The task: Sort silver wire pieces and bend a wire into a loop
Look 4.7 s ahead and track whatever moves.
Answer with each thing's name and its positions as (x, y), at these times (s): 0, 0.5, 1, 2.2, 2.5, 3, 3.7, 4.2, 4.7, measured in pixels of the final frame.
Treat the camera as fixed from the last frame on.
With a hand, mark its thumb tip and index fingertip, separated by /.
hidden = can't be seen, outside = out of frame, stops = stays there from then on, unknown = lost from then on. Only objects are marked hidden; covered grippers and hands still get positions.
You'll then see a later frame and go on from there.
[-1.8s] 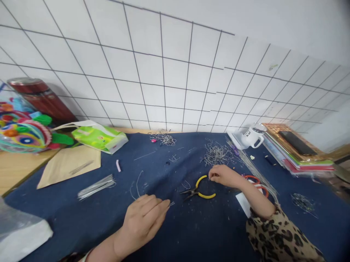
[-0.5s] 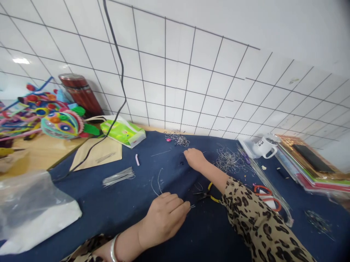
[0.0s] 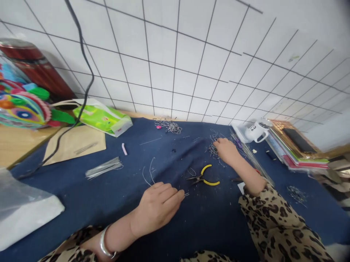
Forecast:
yellow-handled pliers: (201, 178) (201, 178) (201, 178) (201, 178) (201, 178) (201, 178) (205, 174) (188, 156) (203, 160)
small bent wire piece: (191, 172) (189, 178) hidden (191, 174) (190, 171) (207, 152) hidden hidden hidden
right hand: (218, 148)/(215, 147) (192, 175)/(195, 173) (194, 175)/(194, 172) (200, 166)/(203, 164) (189, 178)/(192, 171) (209, 156)/(209, 152) (209, 180)/(209, 176) (193, 162)/(190, 152) (194, 172)/(192, 168)

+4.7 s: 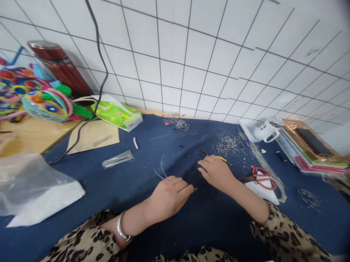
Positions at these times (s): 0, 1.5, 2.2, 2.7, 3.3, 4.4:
long curved silver wires: (165, 177) (165, 163) (168, 170) (158, 171) stops
left hand: (189, 192)/(191, 191) (191, 187)/(190, 178) (187, 188)/(191, 184) (183, 184)/(187, 180) (184, 184)/(188, 179) (186, 186)/(190, 182)
right hand: (201, 168)/(199, 164) (196, 174)/(194, 180) (196, 184)/(193, 183) (206, 172)/(203, 169) (237, 147)/(232, 146) (244, 152)/(244, 148)

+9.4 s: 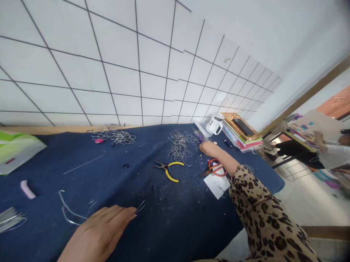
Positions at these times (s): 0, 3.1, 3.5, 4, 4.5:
long curved silver wires: (81, 218) (70, 213) (71, 206) (77, 205) (84, 202)
left hand: (130, 224)/(135, 211) (121, 214)/(127, 202) (127, 195)/(132, 188) (126, 200)/(130, 199) (128, 202)/(130, 203)
right hand: (204, 150)/(203, 152) (153, 197)/(149, 196) (142, 185)/(140, 189) (147, 177)/(135, 186) (154, 169)/(134, 179)

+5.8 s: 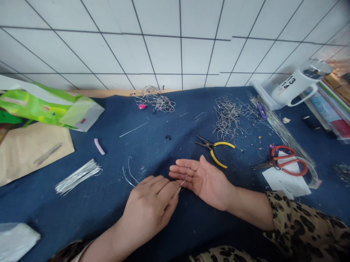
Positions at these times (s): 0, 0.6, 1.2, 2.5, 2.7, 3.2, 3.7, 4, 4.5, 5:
long curved silver wires: (134, 181) (133, 181) (134, 182) (135, 180) (135, 180) (134, 180) (136, 179) (133, 185) (119, 198) (122, 196)
left hand: (176, 190)/(177, 192) (176, 190)/(178, 192) (175, 192)/(176, 196) (176, 190)/(179, 189) (176, 189)/(179, 189) (176, 189)/(177, 190) (175, 188)/(181, 186) (175, 192)/(181, 190) (165, 209)/(175, 211) (169, 197)/(178, 194)
right hand: (202, 154)/(179, 162) (201, 154)/(179, 163) (201, 158)/(178, 165) (204, 155)/(180, 162) (203, 156)/(179, 163) (203, 157)/(179, 164) (206, 159)/(180, 164) (210, 165)/(183, 166) (214, 165)/(179, 173) (212, 160)/(181, 170)

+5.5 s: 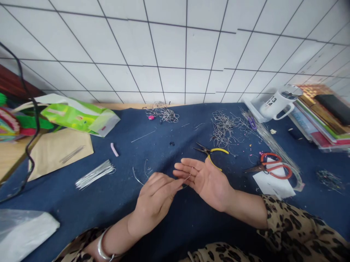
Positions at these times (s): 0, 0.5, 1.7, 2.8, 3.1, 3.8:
left hand: (175, 188)/(185, 183) (175, 187)/(184, 182) (177, 188)/(184, 182) (177, 187)/(184, 183) (178, 186)/(184, 181) (174, 186)/(182, 174)
right hand: (207, 156)/(184, 161) (204, 160)/(183, 163) (204, 161)/(183, 163) (202, 161)/(181, 166) (199, 165)/(182, 165) (207, 163)/(187, 157)

